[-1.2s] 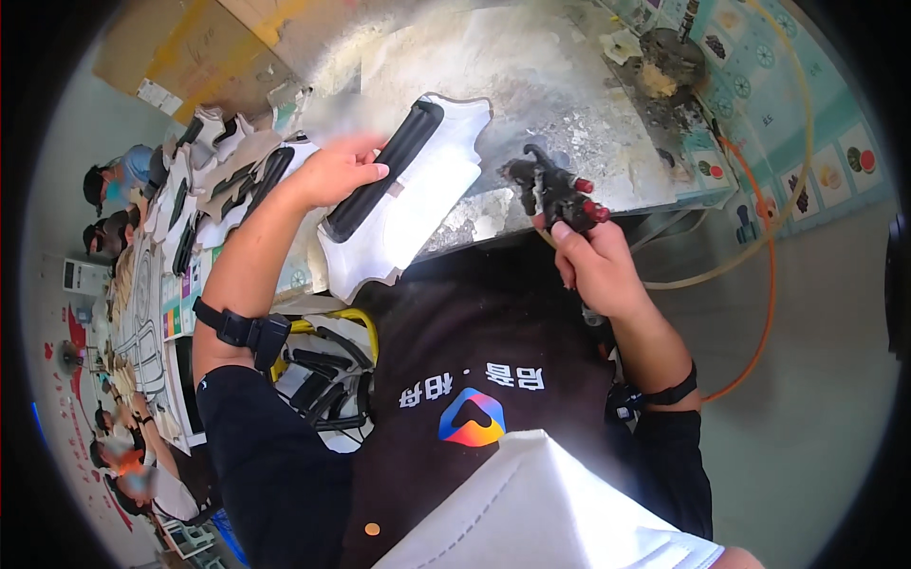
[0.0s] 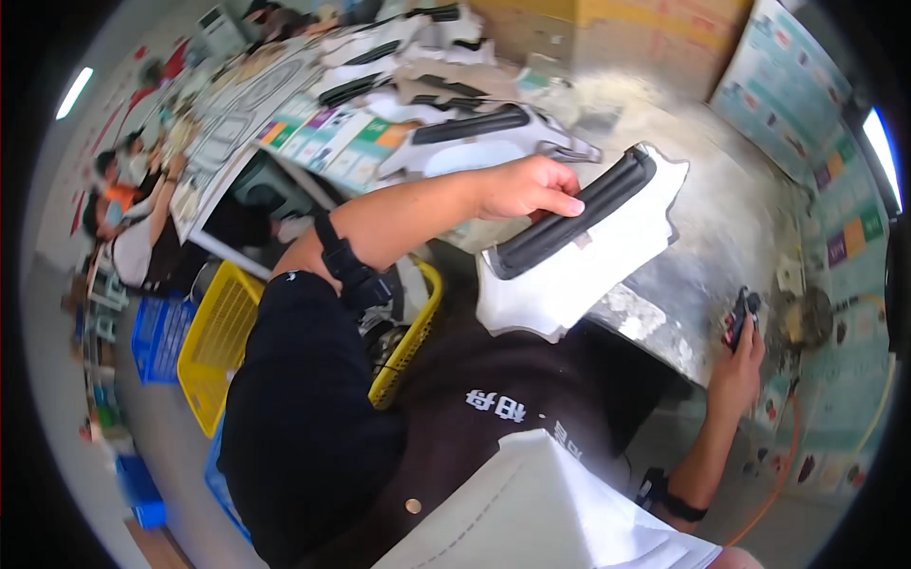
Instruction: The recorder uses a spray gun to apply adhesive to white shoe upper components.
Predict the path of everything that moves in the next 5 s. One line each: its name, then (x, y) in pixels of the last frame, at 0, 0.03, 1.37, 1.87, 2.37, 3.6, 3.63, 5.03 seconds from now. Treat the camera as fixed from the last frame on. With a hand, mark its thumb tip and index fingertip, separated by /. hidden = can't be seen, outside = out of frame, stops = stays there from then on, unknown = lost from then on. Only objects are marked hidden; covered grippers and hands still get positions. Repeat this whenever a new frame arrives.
white shoe upper with black padded collar: (584, 245) (574, 241) (505, 121) (654, 225) stops
black spray gun with red knobs: (742, 319) (740, 315) (739, 303) (742, 312) (744, 282) (641, 222) (641, 224) (719, 241)
left hand: (571, 211)/(570, 210) (562, 206)/(562, 208) (498, 114)/(500, 105) (649, 261)/(669, 224) (578, 276)/(596, 239) (455, 93)/(461, 112) stops
right hand: (731, 345)/(750, 316) (731, 343)/(749, 313) (730, 338)/(751, 304) (727, 340)/(755, 319) (729, 304)/(731, 301) (637, 242)/(635, 269) (637, 243)/(634, 267) (714, 252)/(703, 280)

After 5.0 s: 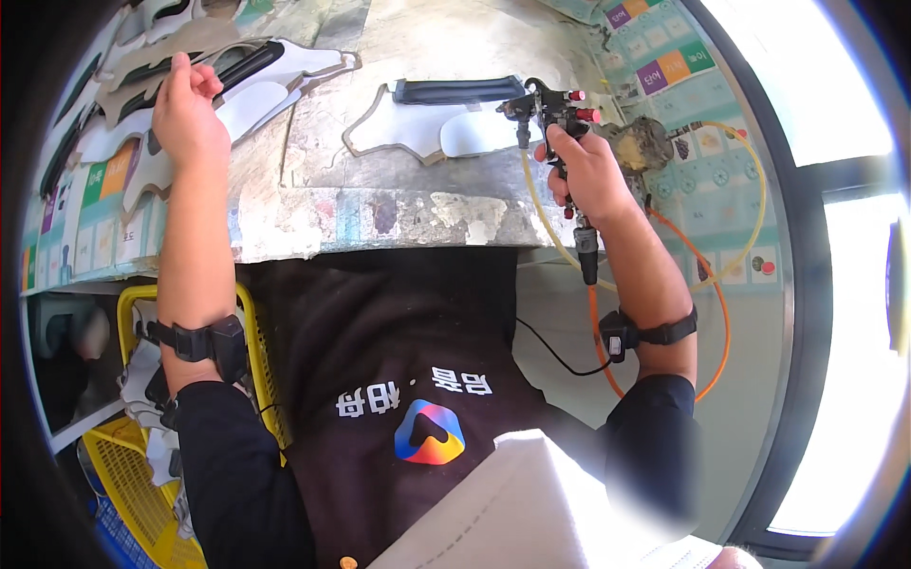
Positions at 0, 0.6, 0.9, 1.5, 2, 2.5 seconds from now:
black spray gun with red knobs: (552, 117) (607, 128) (589, 101) (600, 113) (599, 105) (598, 116)
right hand: (550, 130)/(543, 160) (603, 127)/(591, 146) (586, 101)/(576, 111) (593, 112)/(585, 125) (597, 108)/(581, 125) (600, 124)/(585, 146)

